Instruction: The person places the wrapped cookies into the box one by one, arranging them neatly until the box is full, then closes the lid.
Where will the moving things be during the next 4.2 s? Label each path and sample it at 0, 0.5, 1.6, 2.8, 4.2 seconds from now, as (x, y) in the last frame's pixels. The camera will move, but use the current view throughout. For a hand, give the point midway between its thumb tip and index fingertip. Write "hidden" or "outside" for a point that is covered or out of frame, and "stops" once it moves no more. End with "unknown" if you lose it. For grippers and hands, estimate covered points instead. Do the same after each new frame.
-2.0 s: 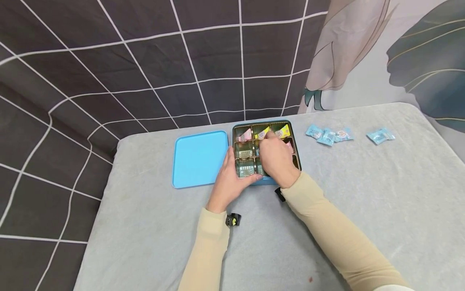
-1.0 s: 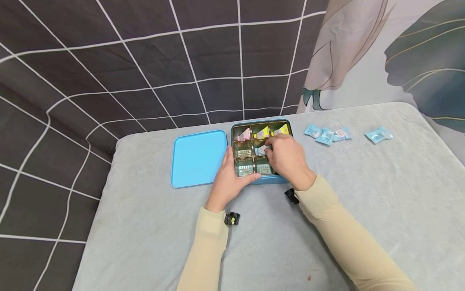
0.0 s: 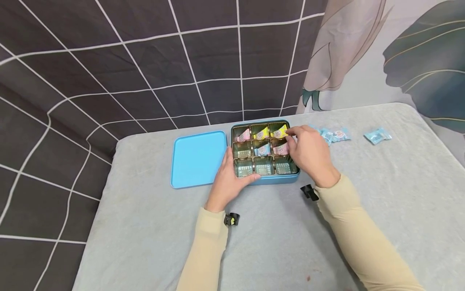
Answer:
blue wrapped cookie: (326, 135) hidden (322, 136) (316, 141) (310, 140)
right hand: (292, 134) (310, 131) (332, 132) (321, 141) (319, 136)

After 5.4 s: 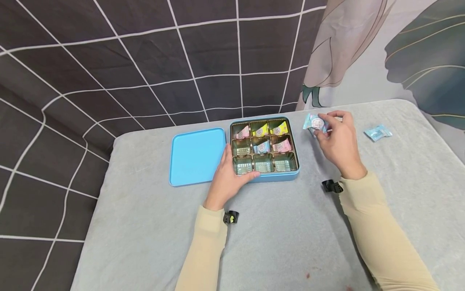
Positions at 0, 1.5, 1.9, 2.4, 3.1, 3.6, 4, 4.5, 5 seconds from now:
blue wrapped cookie: (316, 123) (290, 128) (280, 133) (267, 138) (254, 143) (251, 145) (246, 147) (242, 151) (243, 151)
right hand: (324, 123) (298, 128) (287, 134) (273, 137) (259, 142) (256, 143) (251, 145) stops

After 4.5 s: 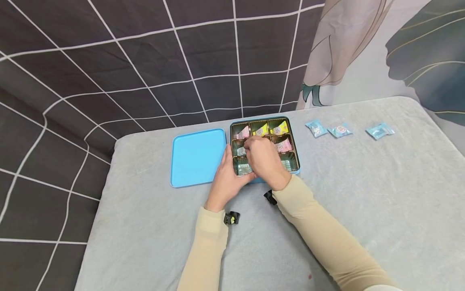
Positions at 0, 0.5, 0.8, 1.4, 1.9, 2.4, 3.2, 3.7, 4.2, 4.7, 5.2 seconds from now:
blue wrapped cookie: (380, 130) (380, 130) (380, 130) (380, 130) (380, 130) hidden hidden (373, 134) (369, 140) (363, 141) (357, 143)
right hand: (249, 148) (250, 147) (255, 143) (291, 133) (339, 127) (369, 134) (381, 130) (383, 133) (370, 138) (367, 139) (367, 141)

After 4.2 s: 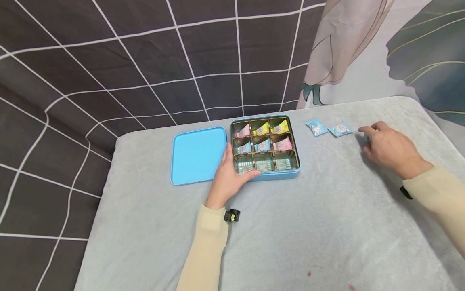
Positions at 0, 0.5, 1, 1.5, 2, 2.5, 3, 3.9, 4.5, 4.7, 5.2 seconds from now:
blue wrapped cookie: (369, 139) (363, 140) (357, 142) (357, 142) (358, 141) (355, 138) (347, 140) (331, 143) (318, 148) (315, 150) (305, 154)
right hand: (370, 138) (366, 139) (367, 140) (367, 142) (368, 141) (364, 140) (357, 140) (341, 144) (328, 149) (324, 150) (313, 155)

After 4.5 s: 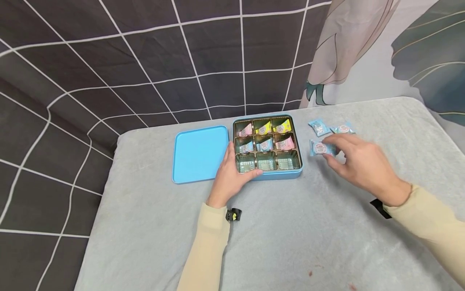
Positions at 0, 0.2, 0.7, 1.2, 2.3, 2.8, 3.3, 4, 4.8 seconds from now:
blue wrapped cookie: (322, 148) (319, 149) (308, 153) (301, 158) (290, 162) (288, 162) (286, 163) (287, 163) (289, 161)
right hand: (331, 149) (327, 150) (316, 155) (306, 158) (294, 160) (292, 159) (292, 160) (296, 160) (313, 153)

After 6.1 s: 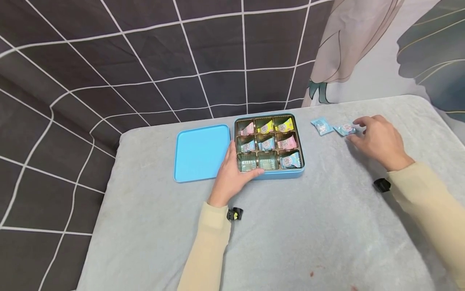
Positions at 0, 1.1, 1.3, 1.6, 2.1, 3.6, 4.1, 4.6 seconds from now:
blue wrapped cookie: (347, 129) (343, 130) (344, 132) (343, 134) (341, 137) (307, 138) (299, 144) (289, 150)
right hand: (357, 129) (351, 135) (353, 133) (353, 133) (349, 135) (314, 138) (304, 144) (294, 150)

